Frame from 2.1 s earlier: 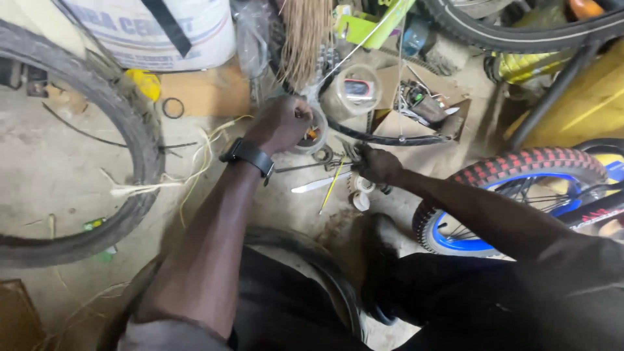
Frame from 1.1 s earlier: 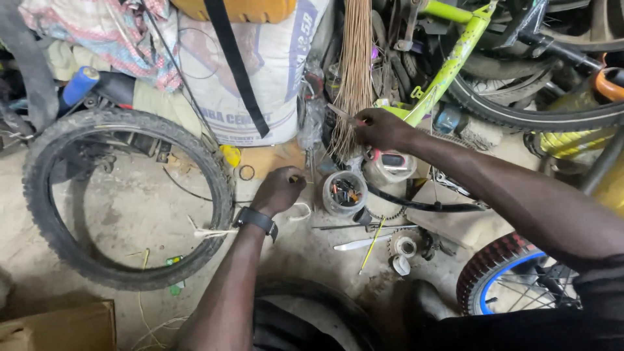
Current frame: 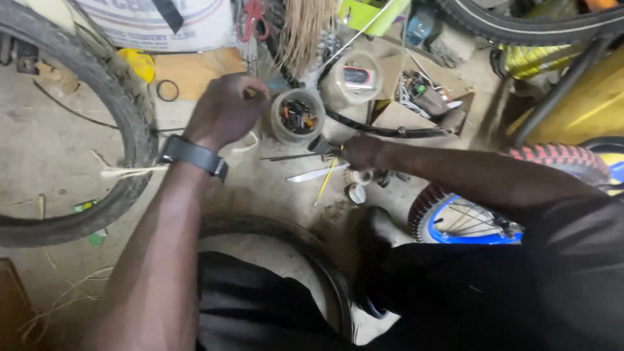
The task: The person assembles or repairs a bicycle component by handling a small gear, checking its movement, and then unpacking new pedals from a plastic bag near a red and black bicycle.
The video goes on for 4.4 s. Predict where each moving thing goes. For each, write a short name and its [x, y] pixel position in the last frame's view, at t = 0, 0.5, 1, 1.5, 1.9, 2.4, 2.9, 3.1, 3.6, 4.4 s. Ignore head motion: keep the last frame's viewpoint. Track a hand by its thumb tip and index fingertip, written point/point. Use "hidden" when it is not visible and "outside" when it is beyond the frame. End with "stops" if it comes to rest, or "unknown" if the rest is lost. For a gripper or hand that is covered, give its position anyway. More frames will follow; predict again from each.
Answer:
metal freewheel sprocket: [364, 176] [360, 180] [358, 182] [328, 151] outside stops
silver table knife: [314, 175] [314, 175] [314, 175] [314, 175] [314, 175] [334, 176] [320, 157] outside hidden hidden
left hand: [268, 97]/[271, 94] [276, 98]/[279, 98] [265, 94]/[268, 94] [257, 93]/[261, 86] [256, 101]/[263, 98] [285, 96]/[285, 93] [272, 91]/[272, 88] [242, 86]/[249, 94] [247, 89]/[252, 89] [254, 94]/[256, 94]
right hand: [348, 167]/[349, 160] [349, 178]/[351, 176] [350, 175]/[336, 159] [318, 126]/[314, 132] [344, 142]/[350, 146] [358, 172]/[350, 163] [351, 149]/[352, 151] [346, 23]/[353, 32] [353, 162]/[343, 155] [368, 151]/[359, 169]

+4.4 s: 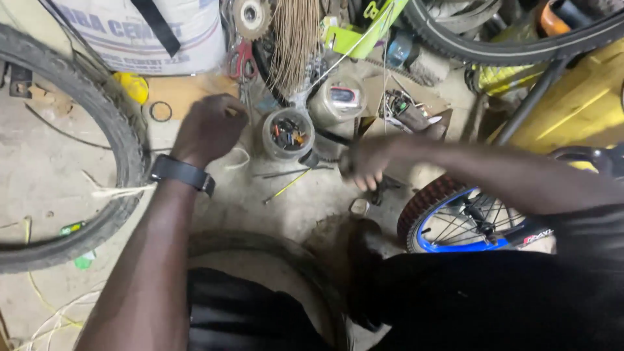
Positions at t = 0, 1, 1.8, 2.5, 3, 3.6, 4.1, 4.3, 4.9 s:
clear plastic jar of small parts: [288, 134] [288, 134] [288, 134] [249, 228] outside outside outside outside outside
left hand: [249, 111]/[250, 111] [255, 115]/[255, 115] [240, 115]/[239, 113] [234, 113]/[232, 110] [235, 117]/[242, 119] [229, 123]/[233, 126] [240, 119]/[246, 120] [253, 116]/[258, 119] [486, 141]/[481, 143]
right hand: [357, 162]/[350, 180] [320, 177]/[312, 163] [302, 132]/[298, 111] [269, 251]/[231, 194] outside [347, 8]/outside outside [358, 8]/outside [541, 169]/[529, 142]

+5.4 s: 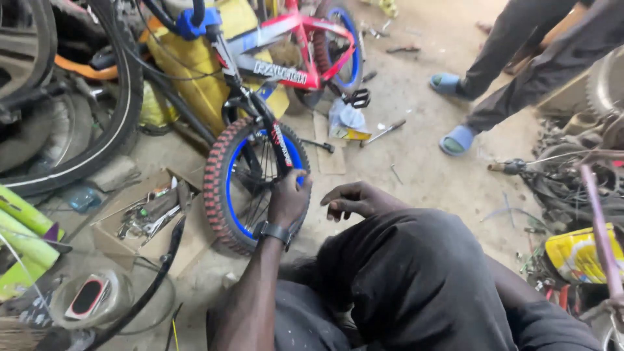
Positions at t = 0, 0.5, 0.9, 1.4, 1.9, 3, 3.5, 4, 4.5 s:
clear plastic bag of parts: [346, 117] [346, 117] [348, 108] [357, 99] [411, 51] [299, 114] [299, 107] [307, 98] [316, 113]
yellow and white card: [357, 136] [357, 136] [354, 123] [359, 115] [425, 81] hidden hidden hidden hidden
left hand: [311, 177]/[306, 174] [325, 161]/[318, 158] [342, 145]/[340, 144] [342, 148]/[341, 149] [355, 106]/[356, 111] [288, 104]/[284, 104] [292, 99]/[291, 98] [302, 95]/[300, 96] [299, 107]/[296, 105]
right hand: [330, 205]/[324, 209] [367, 151]/[365, 147] [359, 121]/[365, 110] [357, 102]/[362, 94] [421, 60]/[423, 43] [327, 94]/[316, 70] [333, 89]/[318, 60] [346, 77]/[328, 44] [340, 63]/[323, 61]

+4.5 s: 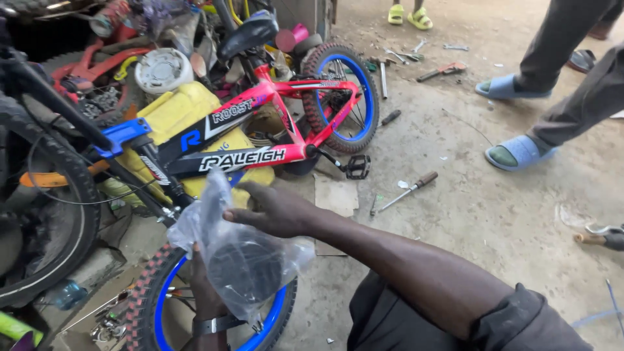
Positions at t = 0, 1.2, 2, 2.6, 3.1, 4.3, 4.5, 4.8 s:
clear plastic bag of parts: [239, 249] [274, 209] [241, 200] [241, 210] [192, 251] hidden hidden hidden
left hand: [198, 257]/[211, 240] [259, 261]/[259, 263] [259, 268]/[251, 258] [229, 277]/[228, 260] [103, 251]/[126, 265] unknown
right hand: [227, 216]/[236, 187] [270, 154]/[278, 165] [259, 226]/[251, 193] [240, 170]/[246, 174] [173, 206]/[191, 218] unknown

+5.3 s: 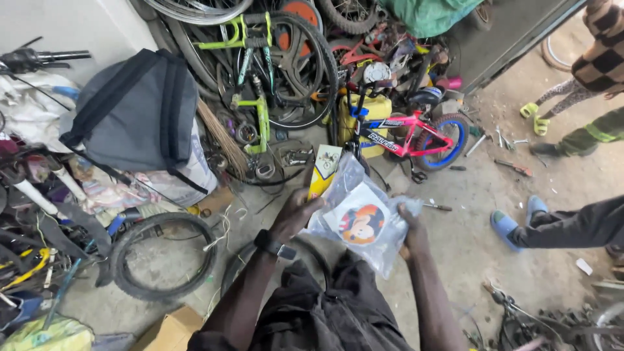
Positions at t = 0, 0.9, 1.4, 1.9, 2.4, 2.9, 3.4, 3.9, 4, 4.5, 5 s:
clear plastic bag of parts: [363, 214] [354, 196] [344, 177] [300, 220] [312, 223] [346, 192] [373, 126] [395, 105] [399, 100] [439, 85] [448, 95]
yellow and white card: [323, 173] [318, 163] [335, 154] [267, 152] [242, 199] [280, 152] [273, 190] [271, 202] stops
Mickey Mouse sticker: [359, 220] [348, 211] [330, 218] [302, 231] [308, 235] hidden hidden hidden hidden hidden hidden
left hand: [323, 198]/[321, 205] [317, 178]/[311, 194] [322, 171]/[315, 196] [262, 176]/[255, 173] [244, 205]/[247, 211] [279, 158]/[284, 167] [364, 118]/[361, 116] [379, 90]/[380, 88] [385, 82]/[385, 80] [424, 86]/[425, 88] [449, 78]/[448, 79]
right hand: [397, 201]/[395, 195] [382, 196]/[370, 191] [346, 191]/[357, 154] [307, 212]/[321, 225] [314, 220]/[331, 233] [353, 197]/[348, 188] [379, 137]/[372, 123] [394, 102]/[397, 103] [394, 96]/[395, 97] [454, 79]/[450, 86] [445, 91]/[452, 97]

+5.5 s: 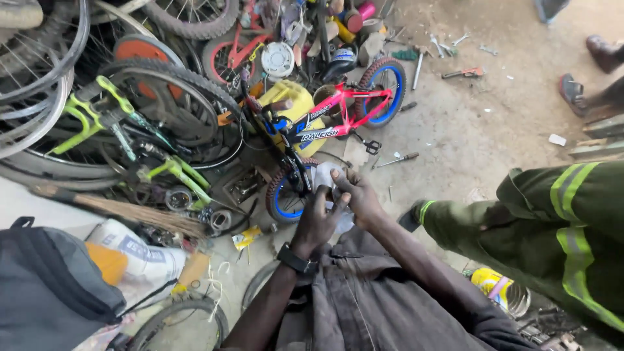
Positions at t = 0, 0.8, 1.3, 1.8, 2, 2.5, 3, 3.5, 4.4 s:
clear plastic bag of parts: [331, 190] [425, 126] [457, 99] [442, 113] [418, 118] [420, 153] [439, 141] [441, 119] [413, 134]
Mickey Mouse sticker: hidden hidden hidden hidden hidden hidden hidden [510, 97] [410, 126]
left hand: [347, 193]/[338, 198] [404, 134]/[408, 142] [454, 100]/[453, 107] [433, 117]/[433, 122] [443, 126]/[439, 135] [445, 166]/[440, 173] [441, 159]/[437, 166] [441, 131]/[440, 143] [412, 144]/[414, 148]
right hand: [332, 173]/[336, 183] [434, 107]/[444, 114] [457, 106]/[464, 97] [463, 117]/[461, 110] [422, 131]/[417, 115] [421, 151]/[430, 135] [445, 164]/[457, 146] [537, 101]/[528, 89] [418, 125]/[418, 128]

